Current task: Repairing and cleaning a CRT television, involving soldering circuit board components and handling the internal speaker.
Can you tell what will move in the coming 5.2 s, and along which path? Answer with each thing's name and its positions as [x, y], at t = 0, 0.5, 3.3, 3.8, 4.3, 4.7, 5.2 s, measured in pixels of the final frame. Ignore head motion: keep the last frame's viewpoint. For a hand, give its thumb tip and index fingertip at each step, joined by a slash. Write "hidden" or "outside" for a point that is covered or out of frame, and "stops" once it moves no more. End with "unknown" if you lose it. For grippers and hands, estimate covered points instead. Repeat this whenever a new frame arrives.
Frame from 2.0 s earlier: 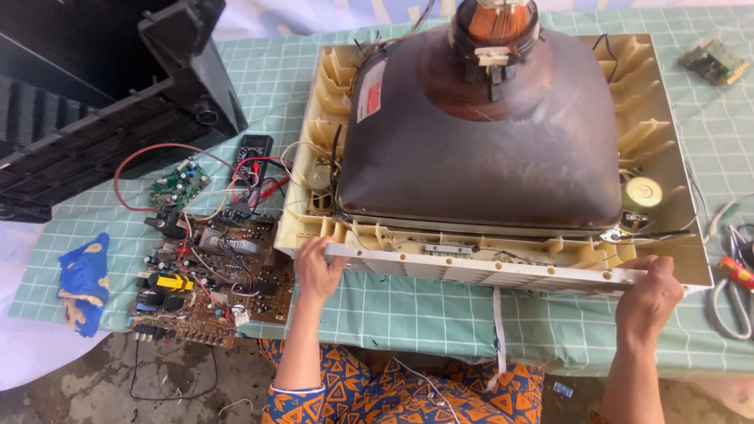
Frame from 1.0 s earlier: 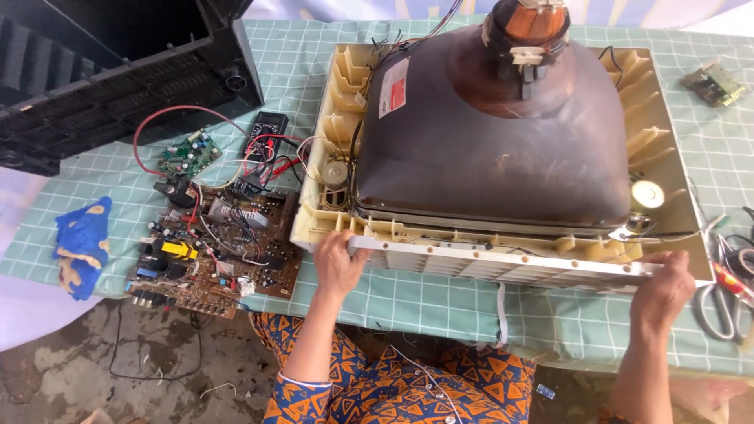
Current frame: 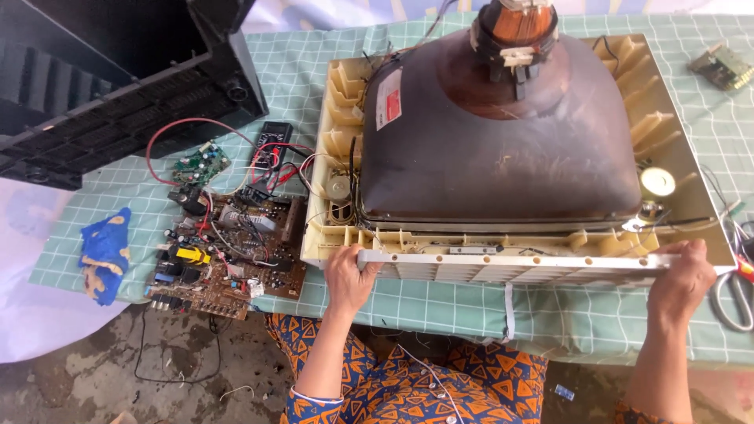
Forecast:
left hand: [379, 263]/[365, 263] [361, 248]/[353, 245] [220, 294]/[241, 302] [263, 284]/[270, 289] [364, 260]/[341, 231] [367, 255]/[353, 245] [364, 256]/[351, 246]
right hand: [698, 247]/[656, 253] [673, 269]/[640, 274] unknown

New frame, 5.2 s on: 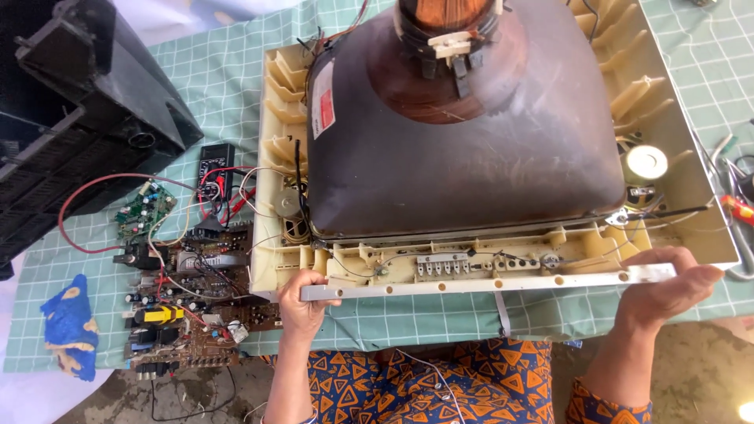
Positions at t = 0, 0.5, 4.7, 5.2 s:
CRT television with cream front casing: [471, 147] [475, 171] [435, 170] [435, 170]
left hand: [339, 302]/[324, 288] [347, 327]/[330, 316] unknown
right hand: [715, 281]/[634, 259] [730, 302]/[650, 278] outside outside

